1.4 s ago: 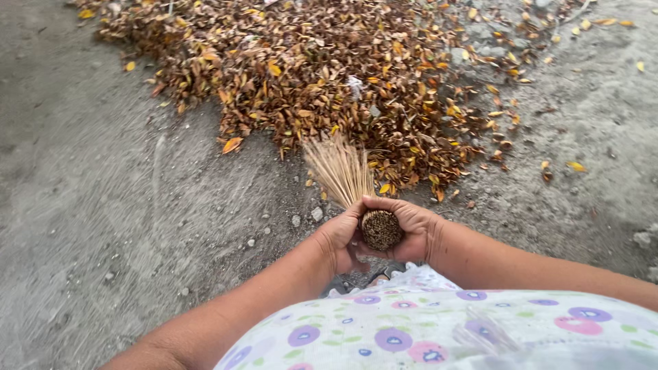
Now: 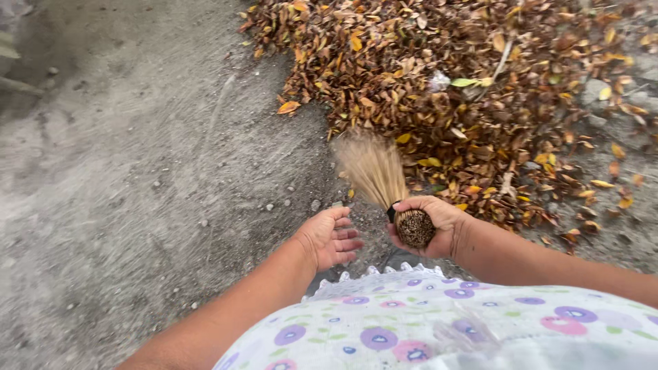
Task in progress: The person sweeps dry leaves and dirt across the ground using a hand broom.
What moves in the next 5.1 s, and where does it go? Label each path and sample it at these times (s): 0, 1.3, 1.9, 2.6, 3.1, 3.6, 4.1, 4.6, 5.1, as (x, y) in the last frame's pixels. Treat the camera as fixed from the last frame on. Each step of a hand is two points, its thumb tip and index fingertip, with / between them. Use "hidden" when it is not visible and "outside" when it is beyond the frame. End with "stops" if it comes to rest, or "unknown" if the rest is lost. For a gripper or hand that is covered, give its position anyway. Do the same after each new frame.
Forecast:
straw hand broom: (389, 193) (511, 156) (371, 172) (321, 136) (339, 61) (309, 103) outside (327, 34) (299, 26)
pile of dry leaves: (452, 92) (459, 76) (435, 87) (348, 20) (303, 3) outside outside outside outside
left hand: (348, 208)/(352, 221) (348, 200)/(351, 211) (319, 202)/(326, 212) (270, 135)/(281, 150) (255, 132)/(268, 146) (244, 112)/(257, 127) (274, 80)/(285, 97) (257, 81)/(268, 100) (268, 57)/(279, 76)
right hand: (399, 205)/(396, 211) (469, 180)/(482, 183) (387, 158)/(387, 170) (331, 130)/(331, 142) (317, 99)/(325, 98) (319, 89)/(324, 101) (326, 34)/(344, 25) (333, 29)/(340, 41) (300, 35)/(305, 45)

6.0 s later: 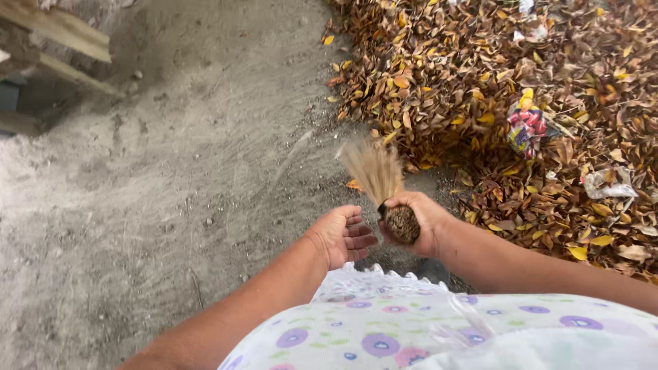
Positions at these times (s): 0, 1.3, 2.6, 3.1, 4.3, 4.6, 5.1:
straw hand broom: (385, 188) (290, 166) (418, 17) (386, 57) (348, 12) (256, 47) (308, 8)
pile of dry leaves: (514, 118) (377, 70) outside outside outside outside outside
left hand: (358, 208)/(362, 218) (250, 172)/(261, 183) (317, 85)/(324, 104) (312, 79)/(318, 99) (251, 60)/(262, 79) (241, 49)/(252, 67) (231, 56)/(243, 75)
right hand: (393, 201)/(391, 203) (304, 154)/(304, 166) (379, 57)/(400, 55) (397, 51)/(398, 63) (321, 40)/(333, 50) (264, 41)/(267, 56) (291, 30)/(298, 37)

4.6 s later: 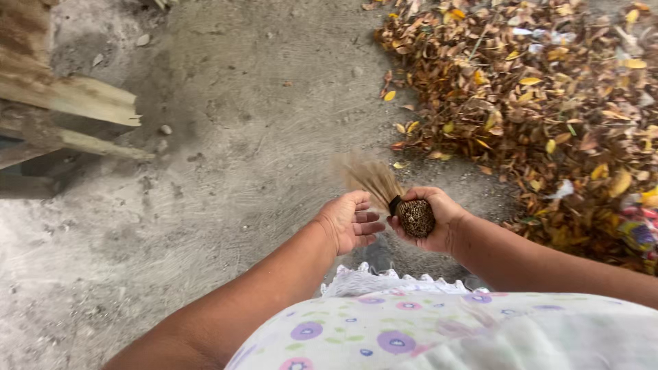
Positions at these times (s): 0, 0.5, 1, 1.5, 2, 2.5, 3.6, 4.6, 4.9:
straw hand broom: (389, 193) (462, 150) (436, 155) (545, 50) (460, 111) (532, 49) (422, 44) (400, 23) outside
pile of dry leaves: (540, 113) (535, 108) (573, 69) outside (608, 12) outside outside outside outside
left hand: (367, 194)/(370, 204) (346, 194)/(351, 204) (369, 150)/(369, 164) (439, 98)/(436, 117) (410, 104)/(405, 125) (443, 89)/(433, 110) (385, 20)/(384, 47) (346, 2)/(350, 30) (344, 3)/(347, 30)
right hand: (407, 195)/(400, 202) (437, 176)/(439, 176) (457, 143)/(444, 158) (507, 91)/(516, 95) (489, 96)/(475, 112) (518, 72)/(518, 76) (445, 29)/(428, 49) (423, 5)/(418, 27) outside

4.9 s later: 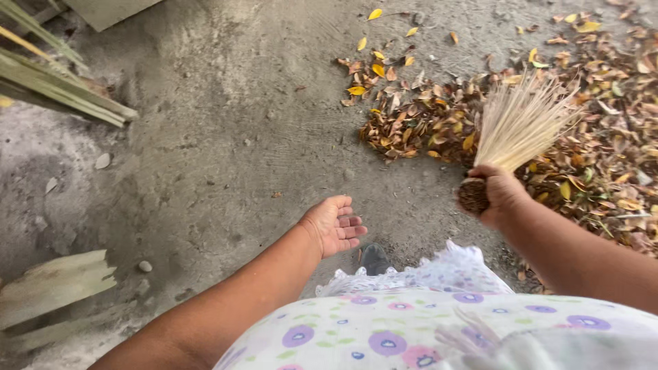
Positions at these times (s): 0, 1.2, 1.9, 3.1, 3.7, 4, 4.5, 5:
straw hand broom: (506, 144) (422, 86) (344, 140) (292, 146) (306, 71) (355, 68) (394, 4) (293, 34)
pile of dry leaves: (550, 144) (597, 55) (631, 55) (539, 16) outside outside outside outside
left hand: (350, 199)/(353, 209) (427, 88)/(442, 120) (363, 128)/(365, 138) (302, 139)/(305, 150) (316, 73)/(317, 84) (375, 63)/(373, 74) (383, 8)/(384, 26) (302, 24)/(305, 33)
right hand: (470, 173)/(478, 176) (435, 78)/(416, 104) (479, 100)/(471, 114) (420, 64)/(421, 80) (422, 43)/(421, 68) (473, 26)/(466, 48) (475, 1)/(469, 23) outside/(464, 13)

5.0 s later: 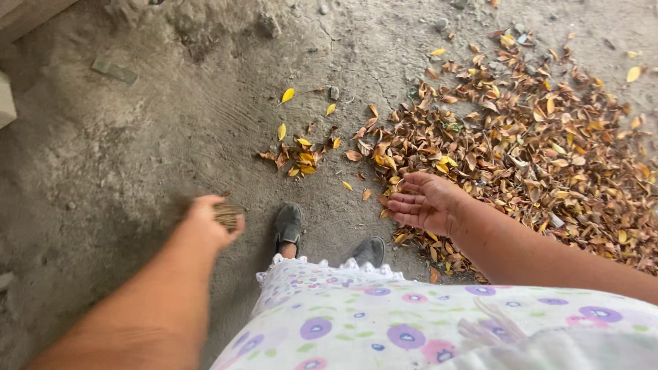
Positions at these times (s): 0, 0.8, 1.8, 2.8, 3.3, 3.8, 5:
straw hand broom: (212, 213) (184, 152) (264, 68) (412, 51) (349, 34) outside (482, 121)
pile of dry leaves: (519, 159) (491, 141) (535, 148) (565, 176) (552, 170) (546, 174) (546, 174)
left hand: (221, 198)/(226, 203) (215, 143)/(218, 150) (278, 71)/(275, 83) (393, 53)/(393, 67) (356, 15)/(356, 27) outside (489, 57)/(473, 66)
right hand: (407, 175)/(403, 185) (343, 132)/(348, 147) (428, 126)/(419, 137) (465, 138)/(455, 148) (461, 111)/(451, 122) (480, 13)/(457, 58) (448, 62)/(443, 79)

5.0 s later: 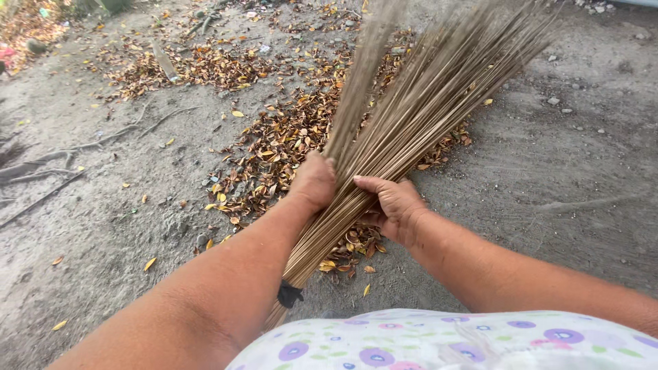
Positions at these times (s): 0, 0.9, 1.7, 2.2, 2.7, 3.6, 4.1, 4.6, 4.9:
straw hand broom: (386, 154) (364, 180) (429, 222) (404, 247) (407, 265) (332, 222) (297, 185) (392, 198) (359, 174)
pile of dry leaves: (329, 144) (329, 144) (329, 144) (329, 144) (329, 144) (312, 151) (311, 143) (325, 134) (338, 131)
left hand: (334, 162)/(332, 172) (284, 159)/(290, 172) (382, 269)/(366, 277) (412, 266)/(402, 275) (426, 276)/(423, 286) (341, 231)/(341, 236) (320, 197)/(319, 201) (395, 198)/(394, 208) (366, 179)/(361, 186)
right hand: (358, 177)/(360, 182) (374, 178)/(374, 186) (443, 188)/(445, 196) (458, 218)/(459, 229) (474, 279)/(475, 290) (415, 244)/(422, 257) (423, 242)/(426, 256) (445, 190)/(444, 201) (485, 202)/(483, 213)

